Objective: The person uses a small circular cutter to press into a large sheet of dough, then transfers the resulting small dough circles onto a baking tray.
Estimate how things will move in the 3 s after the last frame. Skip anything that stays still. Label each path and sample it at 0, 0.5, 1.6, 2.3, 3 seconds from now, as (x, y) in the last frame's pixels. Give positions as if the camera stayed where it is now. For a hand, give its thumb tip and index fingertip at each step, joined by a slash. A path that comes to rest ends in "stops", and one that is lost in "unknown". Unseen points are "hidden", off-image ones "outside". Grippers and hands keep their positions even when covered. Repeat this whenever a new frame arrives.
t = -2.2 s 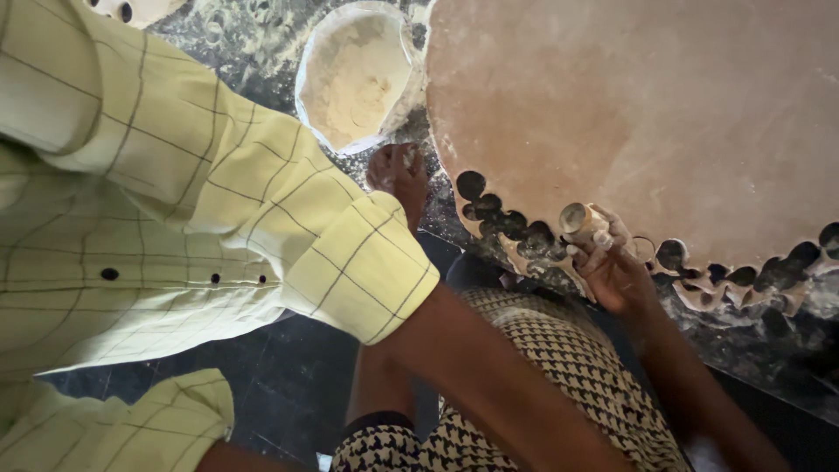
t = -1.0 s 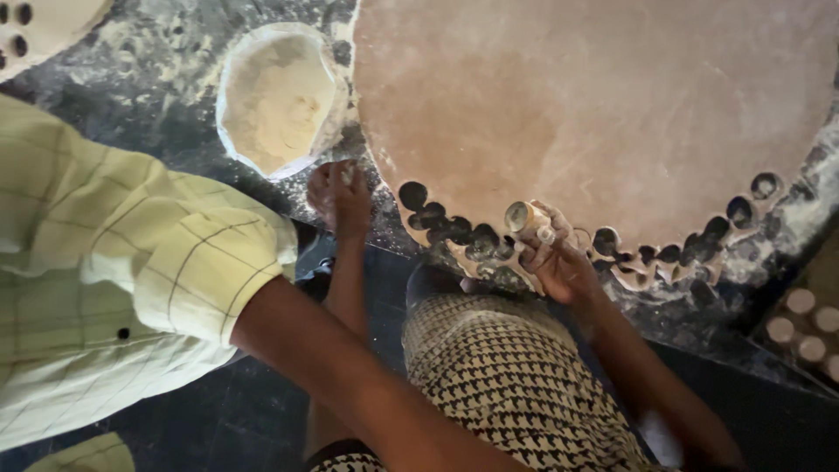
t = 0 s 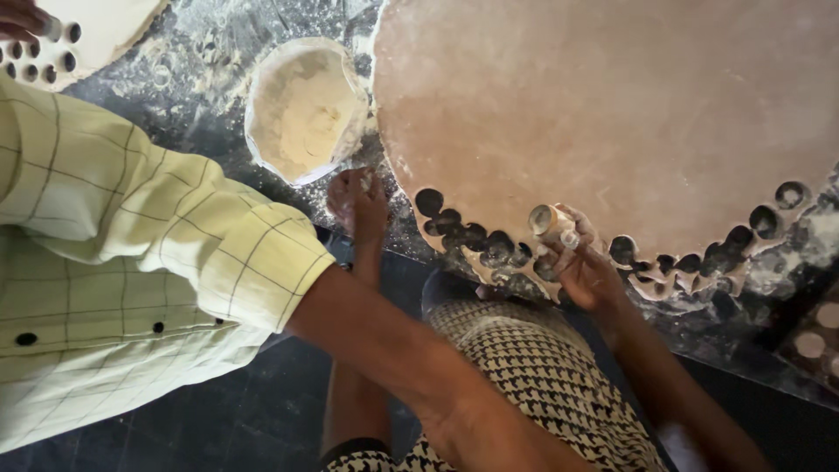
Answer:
small cylindrical metal dough cutter: (552, 224) (551, 224) (630, 232) (628, 285) (655, 289)
left hand: (374, 178)/(366, 173) (374, 182)/(366, 175) (375, 179)/(366, 175) (365, 181)/(357, 175) (541, 194)/(544, 171)
right hand: (580, 239)/(561, 208) (581, 240)/(560, 208) (647, 253)/(647, 221) (628, 277)/(631, 271) (636, 288)/(655, 280)

